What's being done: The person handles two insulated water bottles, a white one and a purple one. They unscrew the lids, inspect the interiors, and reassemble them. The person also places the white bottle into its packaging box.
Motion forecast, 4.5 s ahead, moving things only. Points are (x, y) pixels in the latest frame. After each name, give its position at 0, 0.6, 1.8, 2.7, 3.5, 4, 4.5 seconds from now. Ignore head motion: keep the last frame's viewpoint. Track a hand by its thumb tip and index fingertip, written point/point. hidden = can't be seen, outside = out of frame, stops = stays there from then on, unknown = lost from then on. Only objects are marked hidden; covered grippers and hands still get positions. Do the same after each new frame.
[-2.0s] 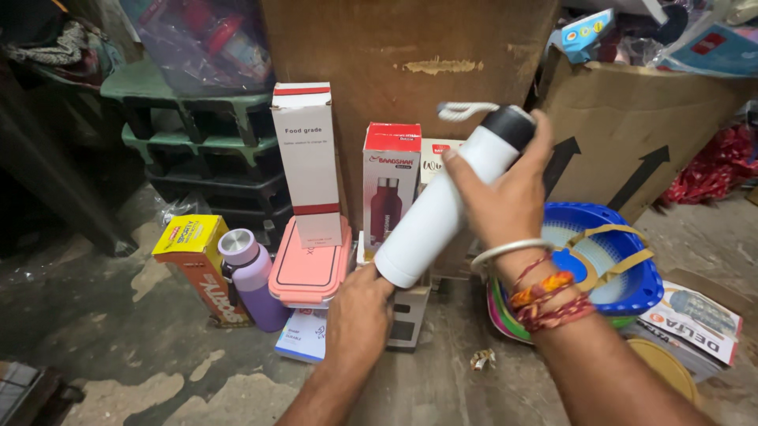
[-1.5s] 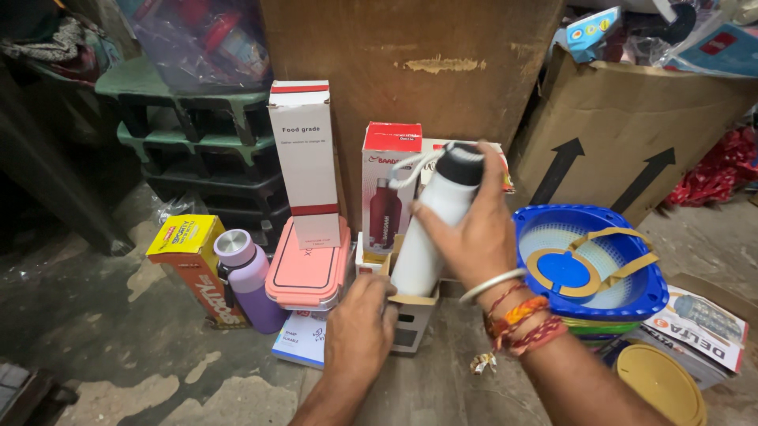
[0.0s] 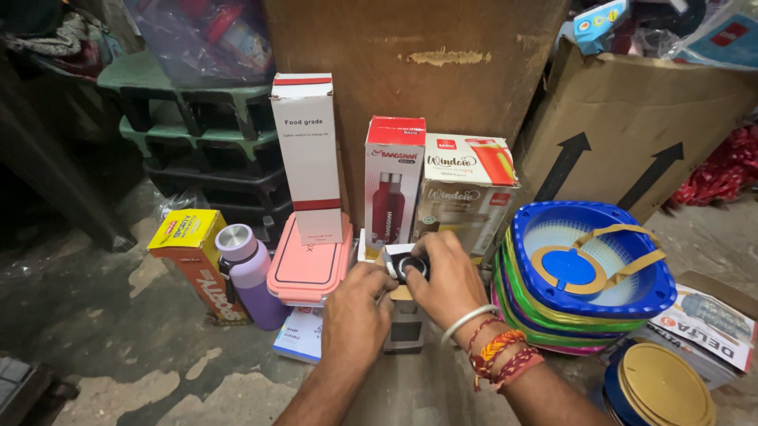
small white bottle packaging box: (403, 312) (411, 312) (413, 310) (412, 307) (419, 291) stops
left hand: (386, 300)/(390, 285) (396, 307)/(395, 300) (420, 310)/(401, 301) (398, 276)/(369, 266) (420, 275)/(402, 250) (426, 288)/(405, 259) (438, 296)/(421, 263)
right hand: (410, 269)/(420, 250) (417, 267)/(418, 249) (418, 264)/(421, 256) (426, 288)/(424, 273) (418, 298)/(439, 242) (425, 305)/(425, 252) (430, 300)/(429, 259)

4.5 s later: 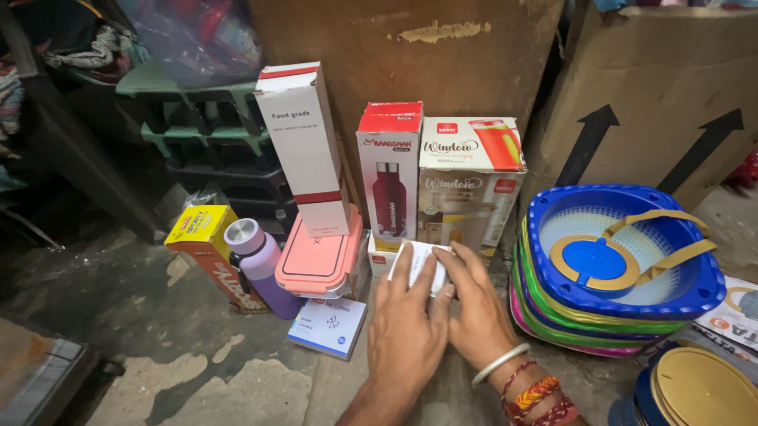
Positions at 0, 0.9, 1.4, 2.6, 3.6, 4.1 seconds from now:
small white bottle packaging box: (423, 284) (470, 280) (488, 284) (500, 273) stops
purple insulated bottle: (268, 276) (268, 276) (268, 276) (266, 288) (388, 314) (407, 318)
purple bottle lid with steel top: (244, 235) (244, 235) (244, 235) (250, 245) (374, 254) (404, 269)
left hand: (446, 290)/(431, 255) (465, 321)/(463, 280) (387, 257)/(380, 236) (240, 252)/(252, 231) (377, 278)/(375, 232) (405, 295)/(404, 251)
right hand: (443, 293)/(441, 250) (485, 298)/(481, 237) (490, 294)/(495, 245) (449, 305)/(443, 279) (404, 331)/(408, 274) (415, 318)/(426, 258)

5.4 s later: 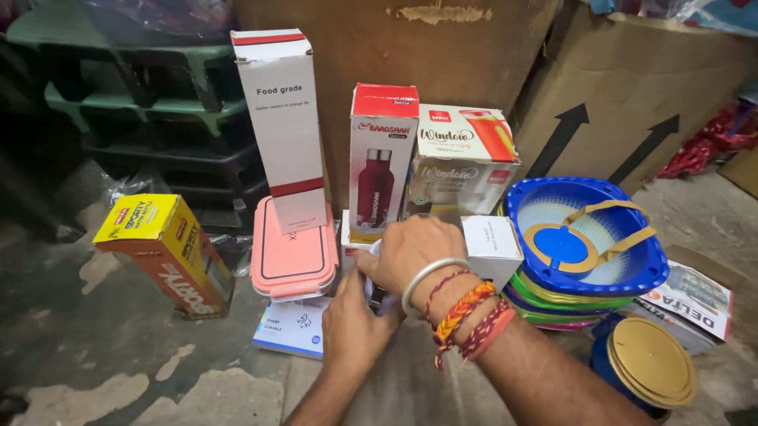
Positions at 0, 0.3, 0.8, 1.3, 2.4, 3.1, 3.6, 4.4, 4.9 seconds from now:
purple insulated bottle: (381, 301) (383, 299) (385, 297) (383, 296) (368, 274) stops
purple bottle lid with steel top: (379, 259) (380, 263) (382, 263) (384, 266) (431, 285) (394, 318) (386, 318) (383, 324) (398, 293)
left hand: (402, 301)/(360, 257) (409, 300)/(367, 249) (413, 301)/(374, 261) (414, 302)/(371, 249) (382, 293)/(337, 246) (363, 292)/(404, 292) (364, 292)/(394, 293) (357, 295)/(388, 305) (387, 307)/(393, 277)
right hand: (359, 256)/(399, 258) (379, 273)/(392, 253) (379, 277)/(392, 252) (387, 285)/(384, 249) (431, 312)/(427, 258) (391, 356)/(387, 315) (380, 356)/(378, 317) (380, 355)/(397, 329) (409, 322)/(410, 306)

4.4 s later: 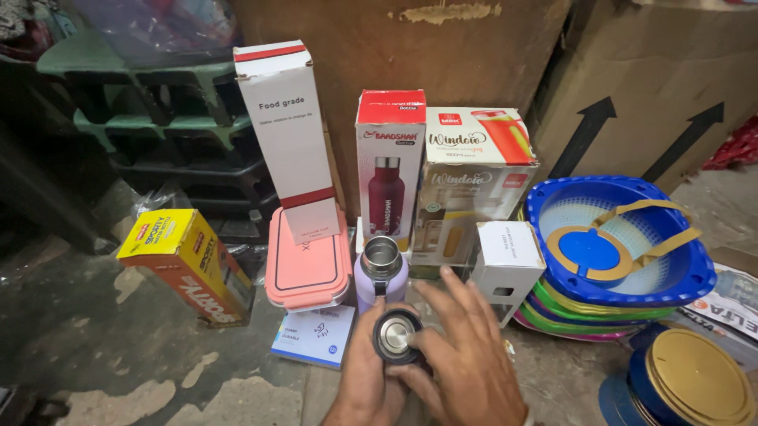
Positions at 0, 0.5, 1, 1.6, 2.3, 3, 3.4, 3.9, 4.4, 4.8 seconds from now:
purple bottle lid with steel top: (397, 336) (412, 304) (420, 315) (413, 329) (405, 326) (409, 322) (416, 319) (420, 310) (412, 312) (419, 315)
left hand: (374, 304)/(405, 314) (403, 318)/(410, 285) (406, 322)/(419, 302) (388, 302)/(422, 309) (379, 300)/(409, 306) (379, 296)/(423, 302) (388, 311)/(416, 299) (409, 323)/(415, 284) (422, 338)/(413, 285) (411, 326)/(415, 285)
right hand: (396, 368)/(412, 341) (427, 333)/(428, 316) (429, 348)/(434, 328) (426, 365)/(430, 342) (408, 356)/(417, 318) (427, 352)/(425, 334) (424, 348)/(430, 331) (433, 337)/(435, 326) (434, 341)/(433, 329) (427, 347)/(421, 309)

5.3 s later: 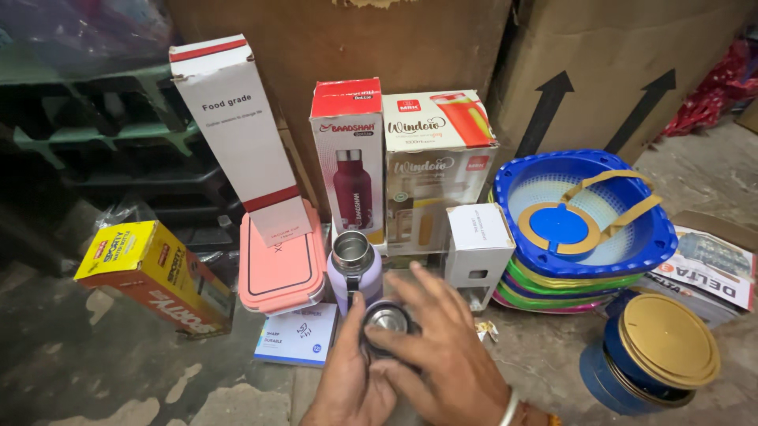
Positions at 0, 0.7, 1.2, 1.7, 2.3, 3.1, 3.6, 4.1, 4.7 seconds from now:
purple bottle lid with steel top: (386, 327) (379, 328) (373, 328) (390, 321) (412, 326) (413, 326) (414, 325) (405, 328) (390, 307)
left hand: (356, 298)/(399, 293) (351, 293)/(391, 294) (341, 292)/(387, 307) (362, 294)/(396, 298) (396, 320)/(411, 294) (407, 338)/(404, 298) (406, 336)/(407, 299) (402, 326)/(407, 303) (400, 331)/(381, 285)
right hand: (383, 369)/(378, 330) (369, 365)/(373, 316) (404, 325)/(408, 308) (411, 318)/(416, 297) (425, 313)/(440, 306) (431, 319)/(432, 299) (428, 317)/(428, 295) (422, 317)/(426, 302) (411, 323)/(404, 317)

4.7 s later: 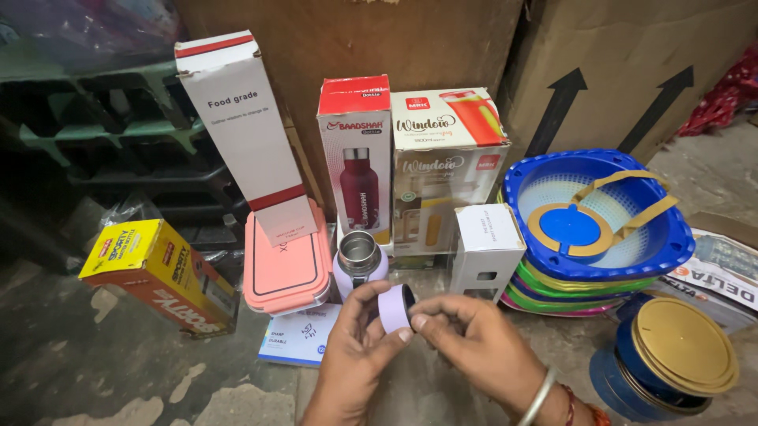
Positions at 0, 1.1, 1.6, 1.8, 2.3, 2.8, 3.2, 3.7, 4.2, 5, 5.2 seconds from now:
purple insulated bottle: (360, 269) (360, 269) (360, 269) (360, 269) (360, 269) (360, 269) (365, 286) (373, 286) (405, 308) stops
purple bottle lid with steel top: (397, 309) (432, 325) (429, 321) (433, 326) (420, 313) (480, 236) (495, 222) stops
left hand: (406, 333)/(387, 286) (396, 321)/(411, 326) (392, 315)/(414, 321) (398, 320)/(416, 329) (384, 310)/(408, 312) (385, 311)/(395, 300) (359, 286)/(343, 267) (383, 277)/(348, 234) (415, 343)/(400, 276) (326, 316)/(344, 328) (315, 310)/(342, 322)
right hand: (418, 325)/(410, 319) (421, 321)/(416, 294) (418, 333)/(416, 295) (428, 309)/(421, 304) (418, 340)/(419, 281) (468, 260)/(489, 220) (485, 245)/(501, 207) (420, 315)/(412, 268) (412, 322)/(420, 297) (483, 276)/(471, 280) (488, 266)/(484, 262)

